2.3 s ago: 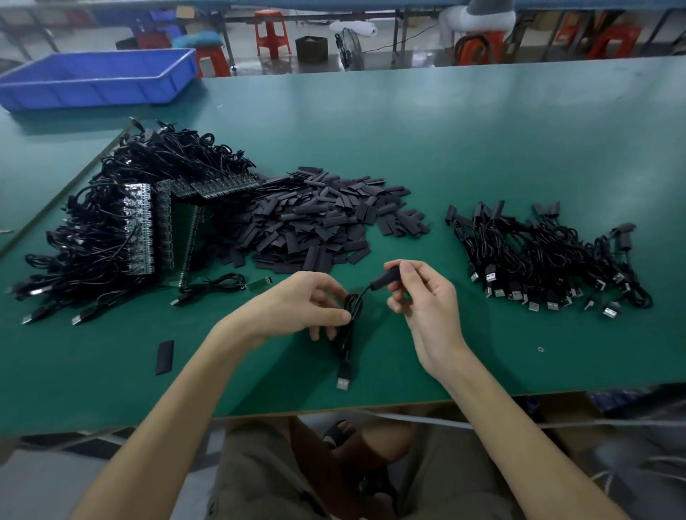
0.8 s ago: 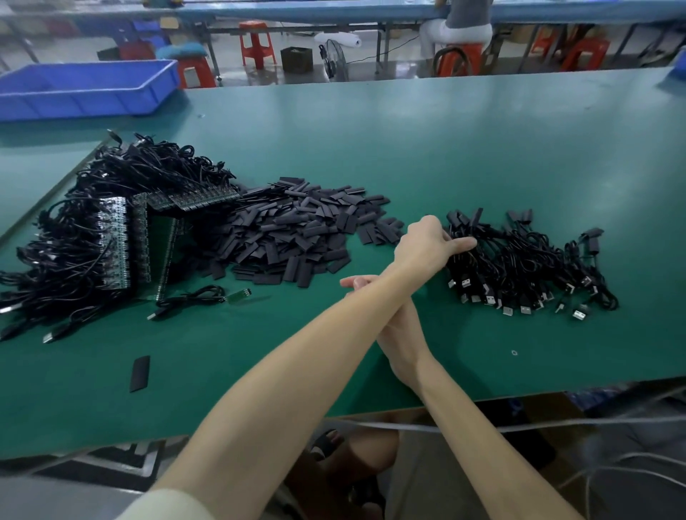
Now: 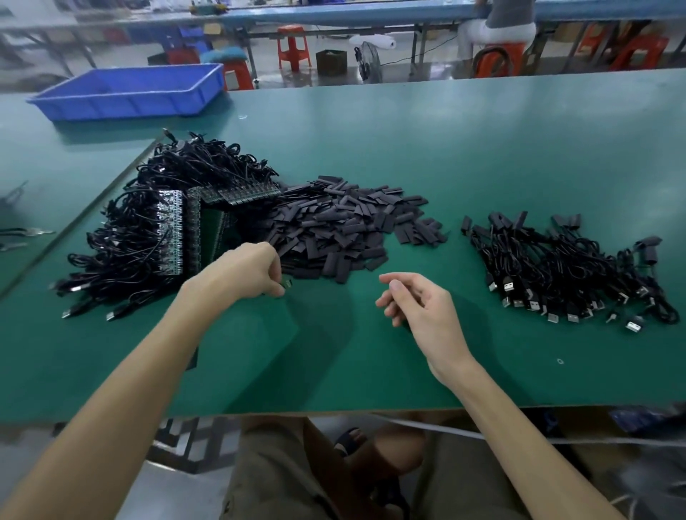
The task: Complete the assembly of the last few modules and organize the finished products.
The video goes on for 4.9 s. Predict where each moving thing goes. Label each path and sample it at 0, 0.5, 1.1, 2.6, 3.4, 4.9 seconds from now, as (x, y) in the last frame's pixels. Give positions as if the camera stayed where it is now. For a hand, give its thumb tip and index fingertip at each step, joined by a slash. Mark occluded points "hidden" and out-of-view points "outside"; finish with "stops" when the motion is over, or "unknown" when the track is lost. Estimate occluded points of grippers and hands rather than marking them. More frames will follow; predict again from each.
black USB cable with small circuit board: (249, 283) (264, 281) (270, 280) (339, 302) stops
left hand: (282, 294)/(273, 284) (326, 253)/(316, 261) (343, 267)/(326, 273) (353, 295)/(369, 289) (354, 302)/(363, 298) (354, 299)/(362, 296)
right hand: (396, 286)/(382, 282) (394, 287)/(381, 284) (387, 287)/(380, 280) (377, 299)/(385, 289) (373, 304)/(382, 293) (372, 302)/(376, 301)

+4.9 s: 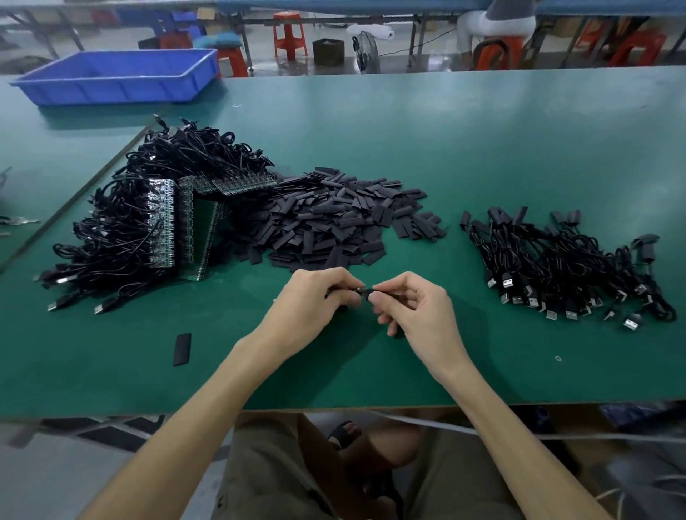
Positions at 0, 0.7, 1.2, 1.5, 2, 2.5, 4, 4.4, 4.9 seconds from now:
black USB cable with small circuit board: (339, 297) (333, 300) (339, 311) (338, 312) (351, 319) (346, 309) (331, 298) (331, 299) (333, 293)
flat black sleeve: (386, 296) (381, 297) (377, 303) (376, 302) (385, 289) (379, 299) (369, 287) (367, 295) (383, 281)
left hand: (353, 293)/(362, 290) (348, 294)/(365, 297) (352, 306)/(356, 290) (350, 303)/(354, 289) (366, 296)/(356, 291) (345, 295)/(350, 291) (347, 289)/(351, 282) (344, 291)/(350, 283) (364, 296)/(359, 278)
right hand: (372, 296)/(376, 295) (372, 304)/(368, 290) (364, 313)/(360, 295) (360, 311)/(360, 295) (370, 295)/(371, 287) (365, 300)/(367, 299) (382, 288)/(370, 280) (381, 292)/(368, 285) (400, 276)/(382, 276)

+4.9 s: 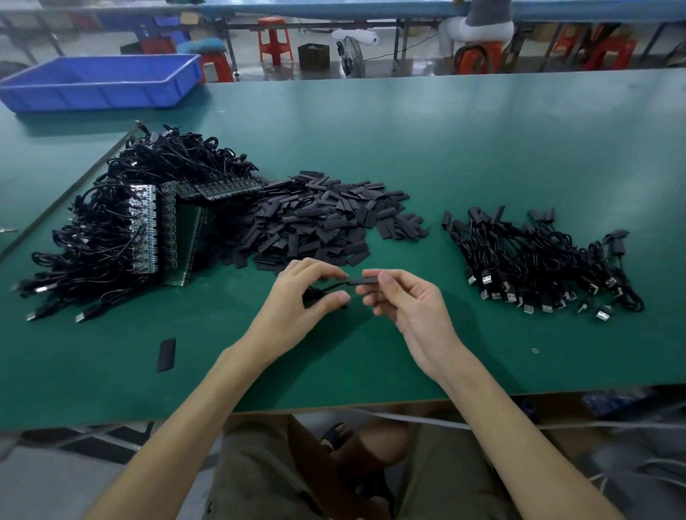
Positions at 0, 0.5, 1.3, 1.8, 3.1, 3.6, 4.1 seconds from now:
black USB cable with small circuit board: (316, 294) (366, 257) (473, 259) (482, 257) stops
flat black sleeve: (367, 281) (373, 230) hidden hidden hidden hidden hidden
circuit board strip with attached cables: (144, 229) (144, 229) (144, 229) (144, 229) (123, 221) (117, 114) (323, 259)
left hand: (348, 297)/(344, 279) (369, 251)/(366, 254) (485, 254)/(475, 257) (308, 191)/(310, 188) (143, 214)/(126, 182) (119, 106)/(112, 97) (337, 256)/(345, 244)
right hand: (383, 275)/(366, 277) (391, 276)/(379, 267) (393, 285)/(372, 280) (374, 290)/(361, 283) (373, 294)/(360, 288) (372, 293)/(360, 287) (375, 276)/(376, 262)

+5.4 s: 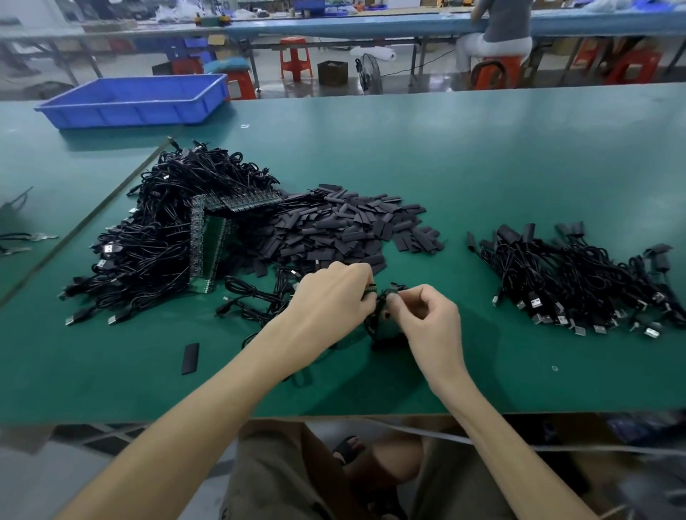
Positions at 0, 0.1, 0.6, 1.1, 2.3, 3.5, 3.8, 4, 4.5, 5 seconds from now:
circuit board strip with attached cables: (359, 295) (356, 296) (241, 324) (208, 330) (214, 336) stops
black USB cable with small circuit board: (381, 319) (383, 310) (394, 284) (382, 292) (386, 290) (356, 306) stops
flat black sleeve: hidden hidden (408, 262) (408, 262) (408, 262) (402, 266) (399, 269) (397, 271) (406, 279) (402, 284)
left hand: (374, 286)/(363, 282) (372, 293)/(359, 278) (272, 307)/(281, 301) (235, 306)/(237, 305) (378, 294)/(364, 299) (367, 285)/(374, 303) (366, 285)/(373, 303) stops
right hand: (389, 297)/(394, 305) (407, 287)/(406, 293) (471, 287)/(463, 285) (457, 282)/(451, 281) (429, 278)/(415, 280) (412, 267)/(415, 267) (400, 269)/(411, 258) (401, 270)/(405, 269) (404, 282)/(396, 273) (401, 279)/(395, 276)

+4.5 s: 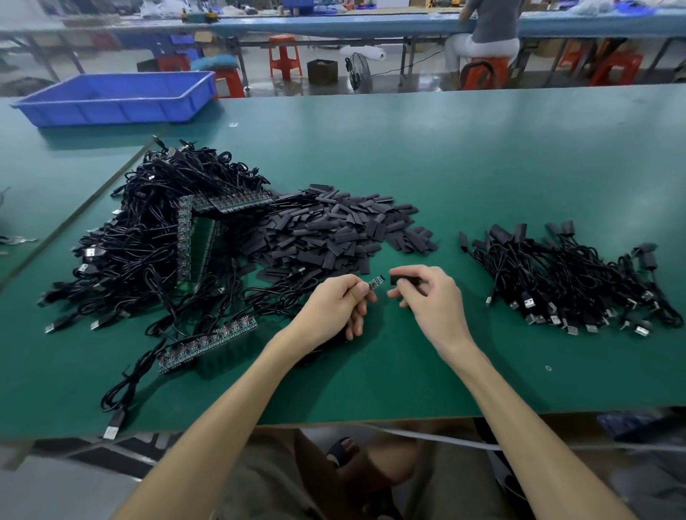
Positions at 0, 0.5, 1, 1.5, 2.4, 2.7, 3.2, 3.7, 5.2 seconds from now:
black USB cable with small circuit board: (352, 306) (350, 307) (350, 308) (349, 305) (347, 303) (346, 301) (344, 304) (337, 316) (330, 329)
flat black sleeve: (404, 280) (401, 285) (403, 285) (405, 285) (392, 293) (391, 290) (389, 293) (385, 296) (378, 298)
left hand: (360, 285)/(368, 303) (359, 285)/(367, 304) (361, 286)/(363, 310) (361, 285)/(362, 309) (337, 297)/(354, 302) (334, 295)/(352, 300) (331, 296)/(352, 304) (356, 294)/(365, 306) (358, 300)/(359, 305)
right hand: (402, 283)/(393, 274) (399, 280)/(393, 277) (391, 285)/(391, 277) (391, 287)/(391, 279) (385, 302)/(382, 286) (383, 299)/(381, 283) (377, 301)/(377, 290) (373, 305)/(373, 292) (370, 307)/(375, 295)

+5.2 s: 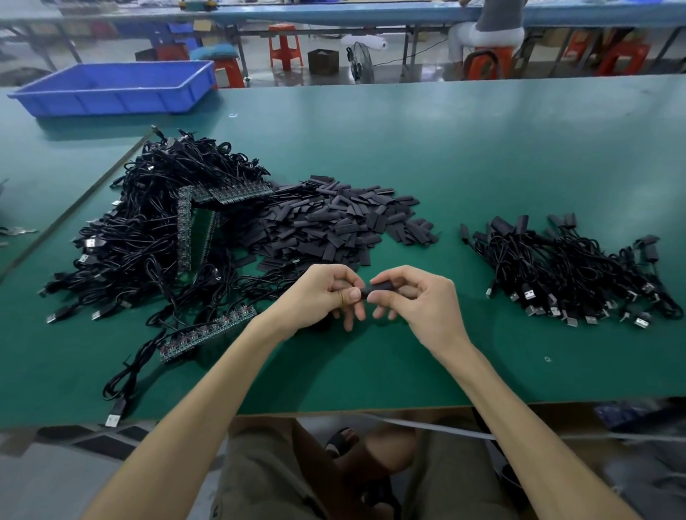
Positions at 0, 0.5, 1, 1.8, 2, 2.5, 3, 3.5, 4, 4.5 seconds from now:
circuit board strip with attached cables: (207, 332) (207, 332) (207, 332) (207, 332) (207, 332) (207, 332) (207, 332) (207, 332) (207, 332) (199, 319)
black USB cable with small circuit board: (329, 319) (328, 319) (329, 319) (334, 322) (334, 323) (430, 231) (458, 255) (488, 263) stops
flat black sleeve: (377, 288) (376, 289) (370, 299) (395, 279) (404, 271) (418, 166) (424, 209) (457, 219) stops
left hand: (358, 291)/(358, 296) (358, 291)/(360, 297) (357, 294)/(357, 300) (378, 284)/(372, 294) (374, 299)/(370, 301) (430, 206)/(424, 213) (446, 244)/(444, 235) (471, 258)/(485, 255) (386, 241)/(396, 244) (248, 309)/(240, 299)
right hand: (369, 298)/(374, 285) (368, 295)/(370, 286) (377, 292)/(371, 294) (407, 262)/(389, 273) (418, 257)/(397, 263) (389, 282)/(382, 269) (394, 287)/(386, 291) (397, 289)/(387, 284) (388, 281)/(379, 273) (380, 288)/(373, 277)

